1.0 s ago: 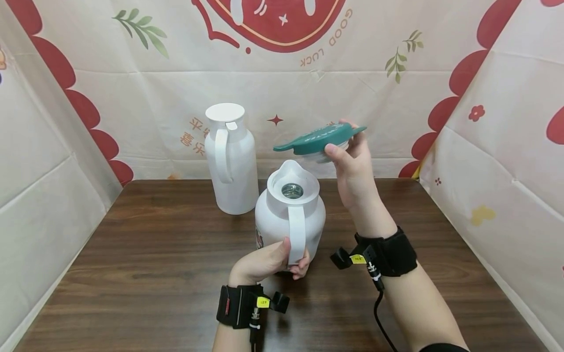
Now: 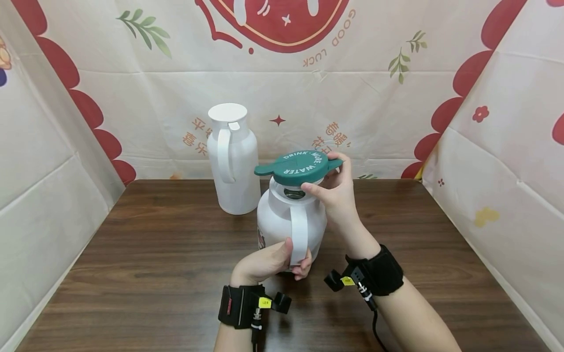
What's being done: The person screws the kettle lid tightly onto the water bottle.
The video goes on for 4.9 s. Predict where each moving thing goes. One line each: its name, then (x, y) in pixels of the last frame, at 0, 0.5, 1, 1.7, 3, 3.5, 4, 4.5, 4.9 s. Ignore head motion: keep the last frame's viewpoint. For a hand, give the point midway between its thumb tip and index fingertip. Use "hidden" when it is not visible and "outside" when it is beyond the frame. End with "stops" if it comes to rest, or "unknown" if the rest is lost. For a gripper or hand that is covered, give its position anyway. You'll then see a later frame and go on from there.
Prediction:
green kettle lid: (300, 168) (297, 176) (296, 177) stops
right hand: (326, 168) (322, 177) (322, 180) (322, 188) (309, 172) (297, 178) stops

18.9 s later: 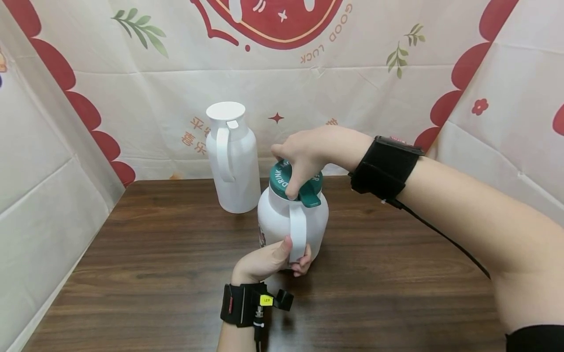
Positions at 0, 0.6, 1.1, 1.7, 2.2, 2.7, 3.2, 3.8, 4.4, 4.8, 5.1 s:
right hand: (291, 178) (291, 177) (290, 177) (291, 178) (291, 178) (301, 168) (330, 139) (343, 167) (335, 196) (333, 204) (331, 208)

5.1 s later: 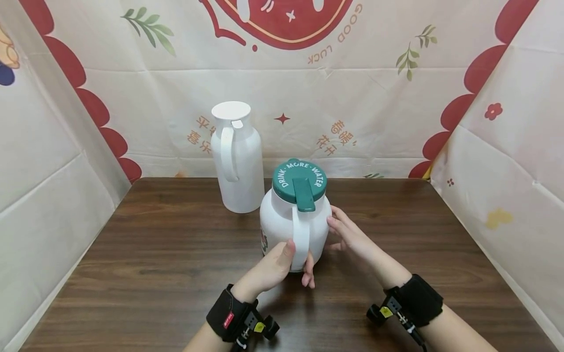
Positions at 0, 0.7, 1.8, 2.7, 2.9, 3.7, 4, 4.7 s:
green kettle lid: (300, 182) (298, 184) (283, 178) (224, 179) (217, 180) (213, 186) stops
round white kettle with handle: (295, 222) (294, 223) (281, 221) (230, 225) (224, 227) stops
left hand: (309, 256) (299, 256) (277, 255) (215, 261) (206, 261) (201, 259) (203, 259) (205, 262)
right hand: (334, 211) (333, 216) (320, 214) (272, 215) (265, 215) (259, 218) stops

